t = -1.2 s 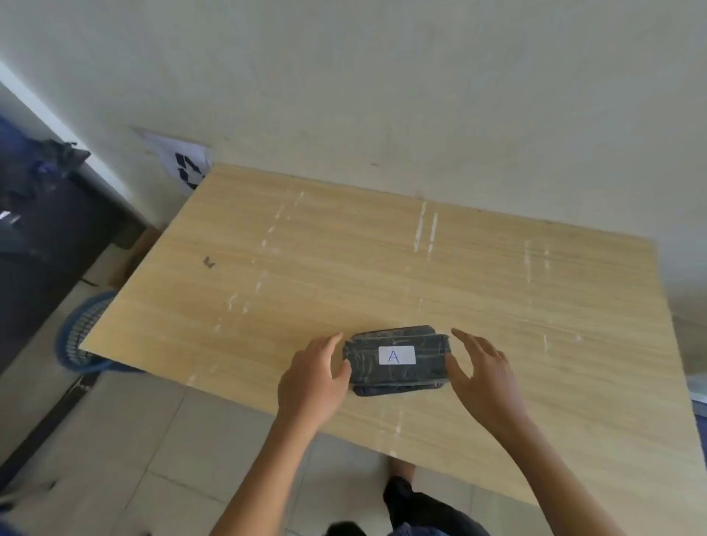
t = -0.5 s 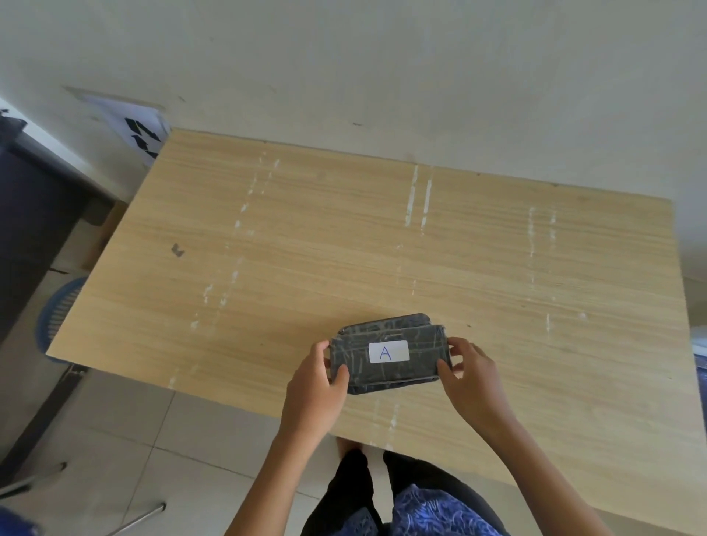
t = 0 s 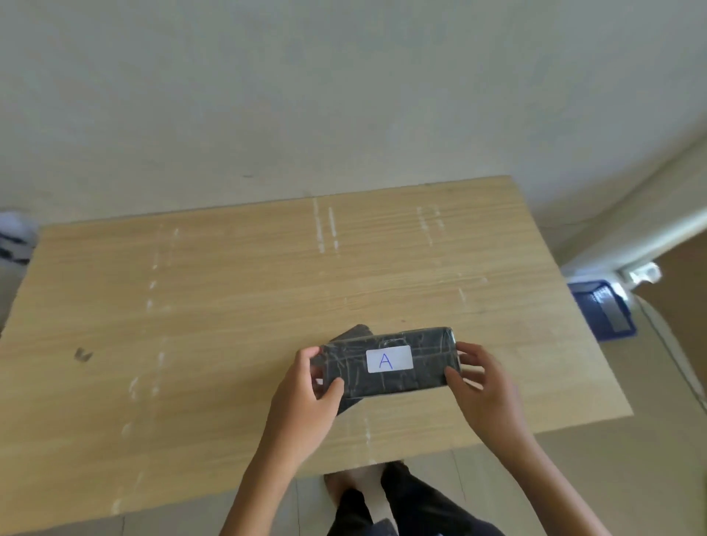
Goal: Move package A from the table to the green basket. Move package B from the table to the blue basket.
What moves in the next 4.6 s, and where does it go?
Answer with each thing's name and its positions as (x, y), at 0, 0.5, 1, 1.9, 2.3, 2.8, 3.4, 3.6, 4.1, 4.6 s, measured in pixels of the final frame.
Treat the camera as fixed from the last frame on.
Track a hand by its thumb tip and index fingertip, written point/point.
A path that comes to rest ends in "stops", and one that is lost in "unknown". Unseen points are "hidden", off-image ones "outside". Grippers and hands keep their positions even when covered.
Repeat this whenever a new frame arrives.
narrow black wrapped package labeled A: (390, 362) (624, 423) outside (652, 305) (575, 320) (504, 323) stops
left hand: (339, 376)/(326, 349) (555, 405)/(554, 375) outside (634, 309)/(605, 296) (562, 328)/(547, 318) (495, 329)/(484, 324) (506, 330)/(492, 318) (536, 327)/(521, 313) (649, 334)/(628, 309) outside/(686, 385)
right hand: (449, 369)/(450, 347) (702, 469)/outside outside (689, 314)/(694, 301) (601, 322)/(600, 312) (523, 325)/(517, 317) (535, 319)/(528, 308) (561, 315)/(551, 303) (702, 335)/(686, 317) outside

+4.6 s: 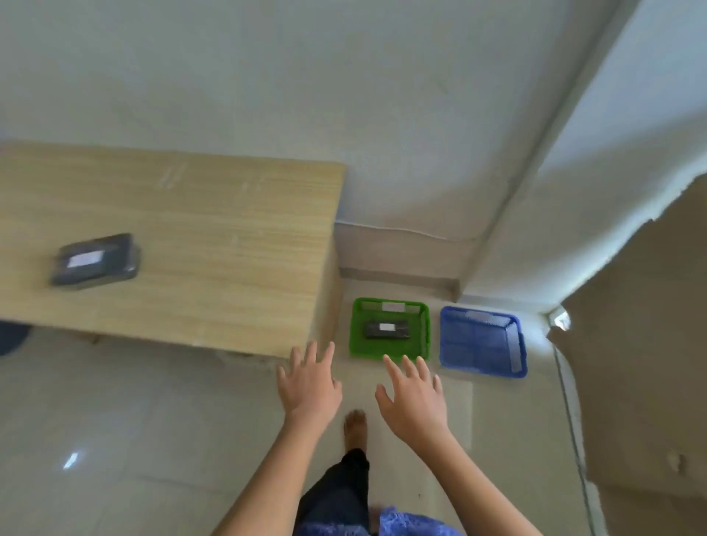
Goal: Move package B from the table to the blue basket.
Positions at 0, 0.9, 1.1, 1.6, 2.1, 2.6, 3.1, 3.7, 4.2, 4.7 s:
wide black wrapped package labeled B: (96, 261) (96, 261) (96, 261) (96, 261) (96, 264) (82, 226) (134, 263) (325, 379) (482, 343) (567, 307)
left hand: (339, 375)/(329, 337) outside outside (31, 253)/(24, 239) (62, 258)/(69, 256) (55, 213)/(64, 205) (121, 235)/(136, 223) (308, 332)/(322, 310) (457, 308)/(458, 290) (542, 288)/(517, 273)
right hand: (379, 383)/(387, 352) (53, 334)/(75, 303) (71, 304)/(89, 279) (112, 236)/(142, 233) (119, 254)/(134, 252) (104, 227)/(116, 220) (141, 281)/(155, 274) (350, 422)/(364, 417) (516, 377)/(531, 362) (610, 321)/(616, 310)

